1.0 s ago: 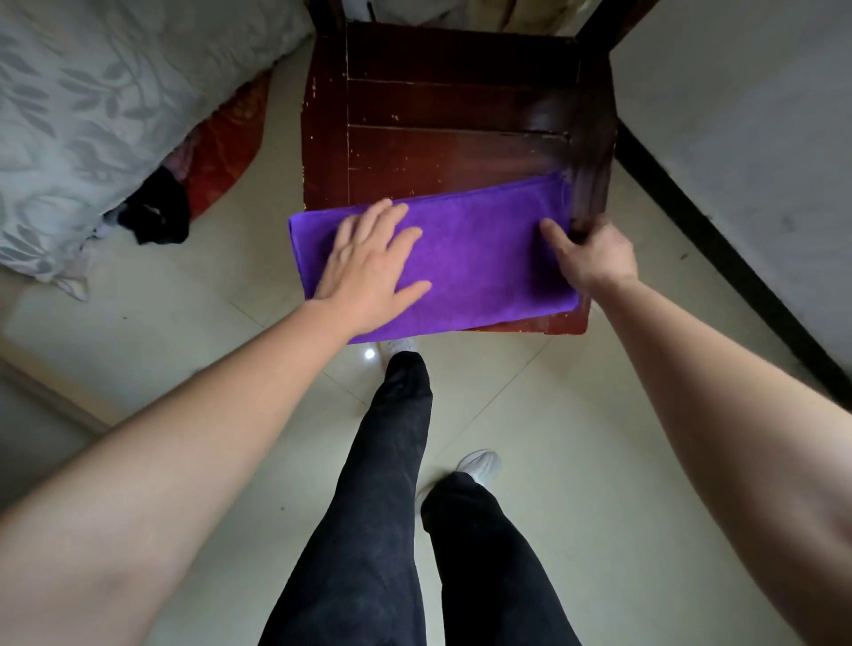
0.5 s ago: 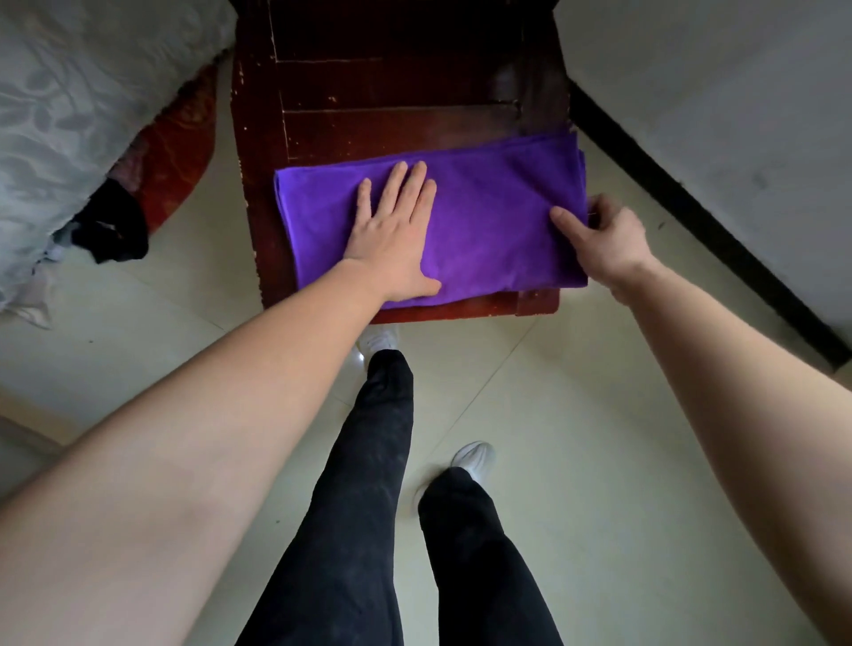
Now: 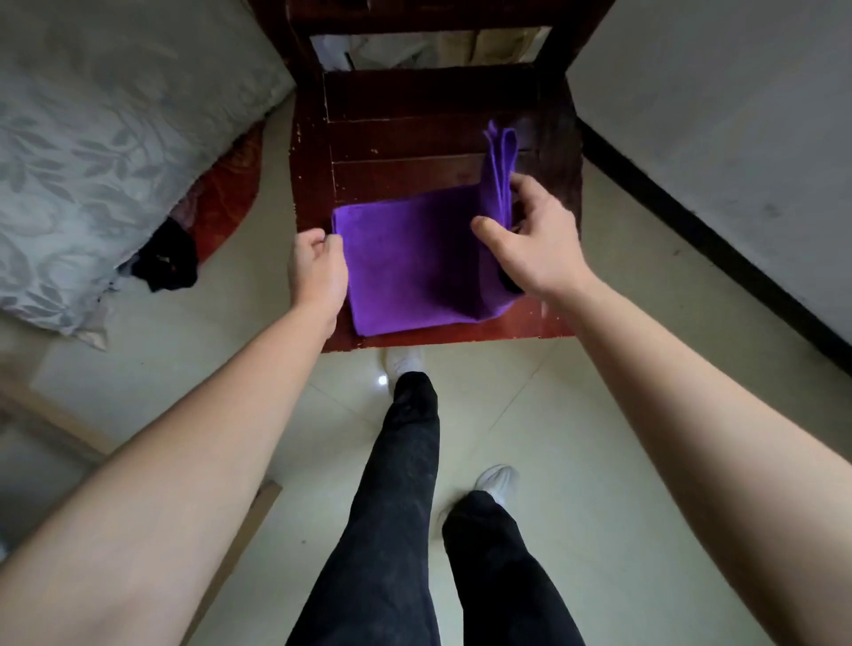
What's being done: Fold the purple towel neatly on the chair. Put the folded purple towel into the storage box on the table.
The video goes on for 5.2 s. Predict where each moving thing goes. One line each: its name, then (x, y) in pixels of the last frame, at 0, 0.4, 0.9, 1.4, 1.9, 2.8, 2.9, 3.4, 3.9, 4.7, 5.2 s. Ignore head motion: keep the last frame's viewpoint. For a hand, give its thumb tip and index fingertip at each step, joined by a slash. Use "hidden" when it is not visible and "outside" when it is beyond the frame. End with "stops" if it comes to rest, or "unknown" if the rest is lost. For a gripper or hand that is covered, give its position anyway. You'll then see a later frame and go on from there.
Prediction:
purple towel: (437, 260) (403, 261) (404, 265) (408, 270) outside hidden hidden hidden outside outside outside
left hand: (337, 238)/(329, 232) (284, 235)/(316, 252) (352, 256)/(355, 255) (369, 271)/(363, 239) unknown
right hand: (477, 219)/(494, 178) (336, 295)/(360, 245) (466, 254)/(471, 238) (459, 275)/(452, 241) unknown

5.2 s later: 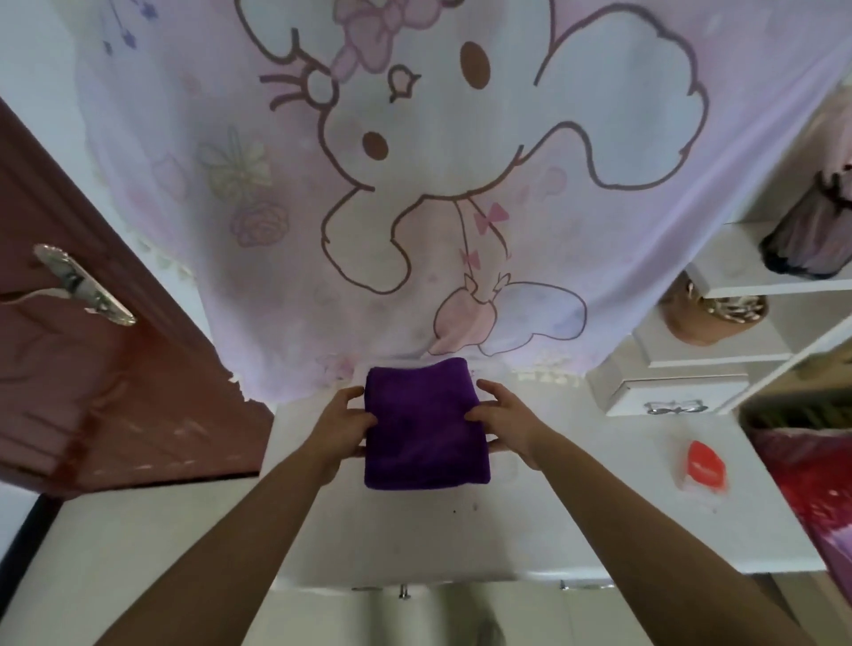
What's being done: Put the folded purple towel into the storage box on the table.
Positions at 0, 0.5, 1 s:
left hand: (374, 424)/(367, 389) (386, 416)/(385, 400) (409, 442)/(403, 390)
right hand: (467, 418)/(474, 384) (462, 422)/(476, 402) (433, 441)/(448, 391)

